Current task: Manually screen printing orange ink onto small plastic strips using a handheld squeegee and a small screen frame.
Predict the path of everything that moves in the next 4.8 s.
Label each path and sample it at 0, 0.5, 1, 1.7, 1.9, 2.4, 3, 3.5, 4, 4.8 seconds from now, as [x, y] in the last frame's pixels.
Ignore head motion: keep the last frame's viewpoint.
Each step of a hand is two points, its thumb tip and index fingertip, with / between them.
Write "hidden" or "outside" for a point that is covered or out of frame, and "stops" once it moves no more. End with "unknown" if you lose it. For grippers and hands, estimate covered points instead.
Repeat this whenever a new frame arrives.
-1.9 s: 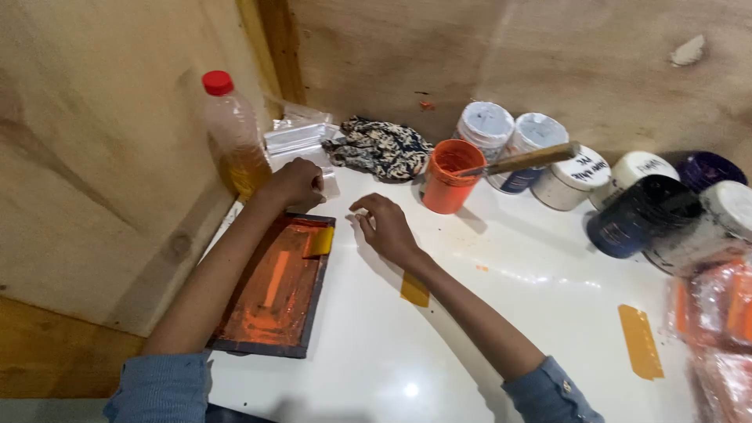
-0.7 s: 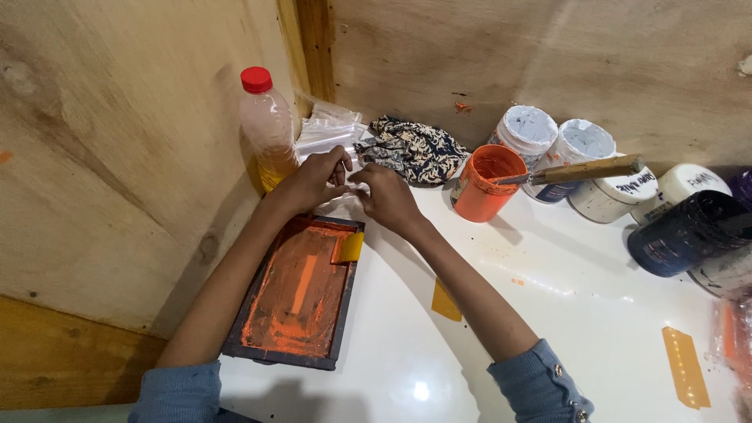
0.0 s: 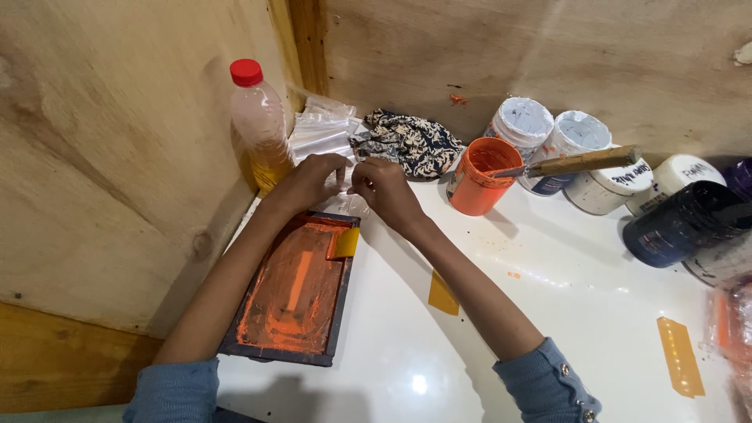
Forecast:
clear plastic strip: hidden [362, 178] [403, 177] [547, 232] [580, 275] [595, 321] [602, 332] [597, 320] [594, 328] [591, 326]
pile of clear plastic strips: [323, 140] [326, 142] [330, 143] [328, 148] [330, 146] [331, 162] stops
left hand: [340, 189]/[338, 182] [337, 187]/[351, 179] [328, 192]/[340, 187] [348, 208]/[341, 190] [368, 203]/[359, 186] [477, 366]/[482, 310] [472, 340]/[469, 310] [437, 310]/[455, 298] [483, 329]/[467, 294] [459, 316]/[470, 304]
right hand: [352, 187]/[354, 186] [364, 181]/[364, 179] [402, 184]/[401, 183] [671, 215]/[690, 234] [681, 252]/[690, 268] [648, 312]/[657, 318] [642, 339]/[634, 303] [638, 352]/[624, 320] [637, 357]/[627, 321] [640, 346]/[631, 320]

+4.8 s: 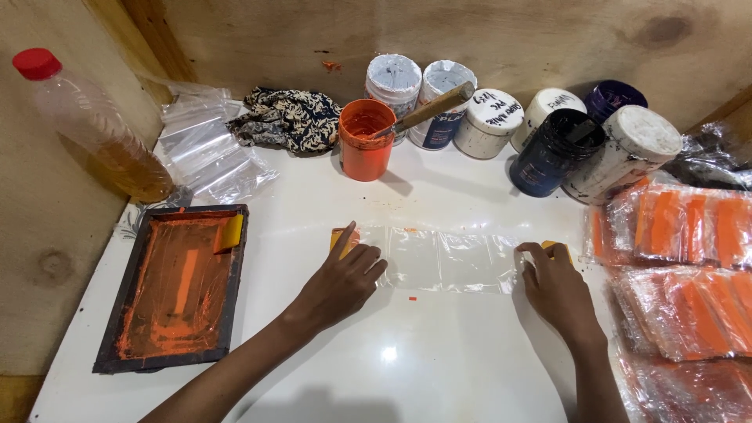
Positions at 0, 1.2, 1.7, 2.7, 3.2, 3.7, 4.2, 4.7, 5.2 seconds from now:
black screen printing frame with orange ink: [176, 286] [176, 286] [185, 286] [365, 255] stops
small yellow squeegee: [228, 233] [228, 233] [228, 233] [406, 210] [403, 217] [405, 216] [403, 216] [387, 209] [390, 196]
clear plastic strip: [445, 260] [490, 255] stops
left hand: [372, 280]/[380, 266] [243, 234]/[227, 213] [145, 253]/[148, 253] [322, 224]/[324, 211] [324, 232]/[327, 218] [324, 234]/[326, 220] [300, 212]/[319, 197] unknown
right hand: [529, 270]/[522, 249] [422, 268]/[408, 246] [231, 281]/[249, 243] [416, 250]/[423, 223] [414, 260]/[420, 228] [414, 258]/[421, 226] [419, 213]/[432, 187] [397, 204]/[398, 180] [400, 194]/[395, 187]

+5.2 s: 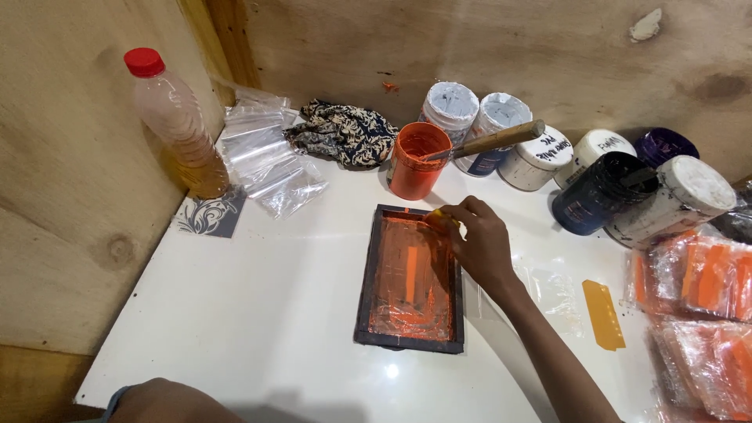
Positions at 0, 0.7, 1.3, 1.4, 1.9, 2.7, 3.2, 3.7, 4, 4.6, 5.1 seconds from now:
small yellow squeegee: [437, 220] [444, 223] [448, 227] [446, 227] [441, 226] [439, 217] [416, 289] [412, 311] [417, 291] [415, 305] [413, 316]
left hand: outside/[498, 382] [379, 223]/[385, 201] stops
right hand: [448, 219]/[443, 212] [449, 219]/[452, 209] [450, 227]/[452, 219] [448, 226]/[450, 218] [439, 223]/[443, 213] [447, 209]/[448, 197] [423, 280]/[413, 272] [414, 302]/[404, 290] [422, 285]/[414, 275] [414, 295]/[410, 288] [413, 310]/[408, 302]

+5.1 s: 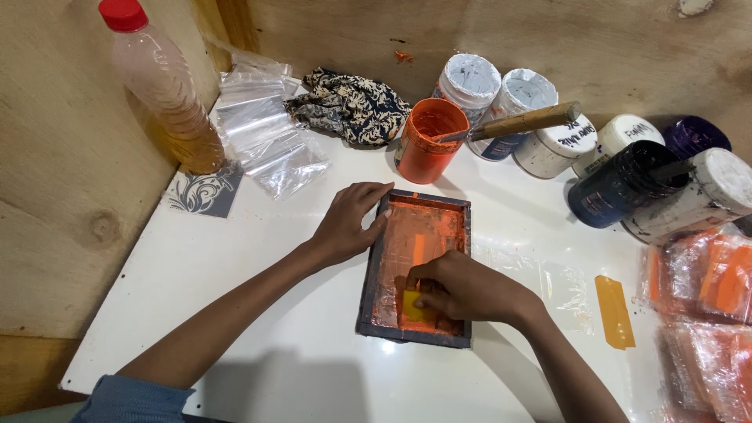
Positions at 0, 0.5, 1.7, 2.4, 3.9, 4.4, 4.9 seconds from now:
small yellow squeegee: [417, 307] [417, 305] [414, 280] [417, 272] [418, 250] stops
right hand: [418, 301]/[413, 292] [417, 315]/[410, 288] [417, 281]/[416, 270] [414, 274]/[414, 256] [415, 251]/[416, 234] [414, 244]/[412, 229] [413, 241]/[412, 226]

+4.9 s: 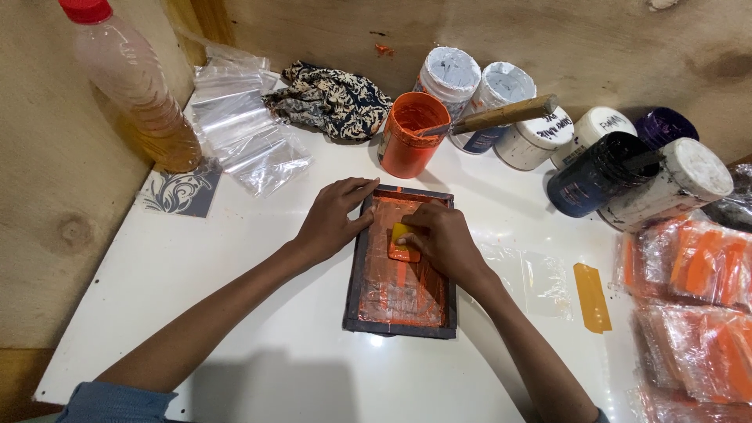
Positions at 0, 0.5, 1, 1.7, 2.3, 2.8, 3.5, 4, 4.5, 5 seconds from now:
small yellow squeegee: [404, 241] [406, 217] [407, 206] [416, 207] [403, 294] [398, 299] [400, 278] [401, 267] [401, 255] [402, 232]
right hand: [398, 236]/[398, 221] [404, 216]/[404, 200] [404, 203]/[406, 190] [417, 209]/[420, 188] [402, 297]/[399, 275] [401, 303]/[401, 294] [397, 277]/[397, 267] [393, 270]/[393, 251] [398, 257]/[400, 238] [396, 231]/[398, 212]

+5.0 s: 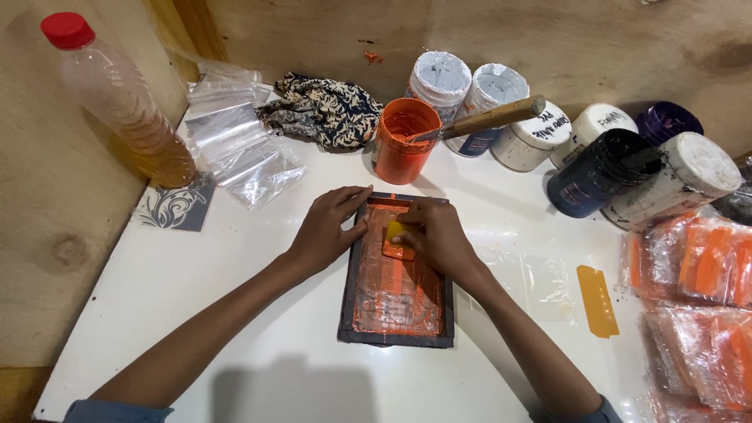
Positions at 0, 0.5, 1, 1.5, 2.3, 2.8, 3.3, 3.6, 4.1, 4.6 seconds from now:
small yellow squeegee: [398, 239] [401, 226] [407, 210] [424, 203] [435, 224] stops
pile of clear plastic strips: [237, 139] [237, 139] [237, 139] [237, 139] [237, 139] [237, 139] [237, 139] [232, 127] [237, 116] [238, 101]
left hand: [367, 216]/[371, 190] [368, 215]/[371, 188] [368, 215]/[371, 188] [368, 214]/[371, 188] [359, 222]/[353, 198] [367, 241]/[360, 208] [265, 176]/[243, 153] [241, 157]/[243, 155] [255, 130]/[236, 108] [216, 74]/[206, 52]
right hand: [393, 238]/[394, 219] [398, 227]/[398, 209] [403, 206]/[407, 194] [435, 196]/[433, 183] [459, 222]/[471, 214] [458, 269]/[454, 234] stops

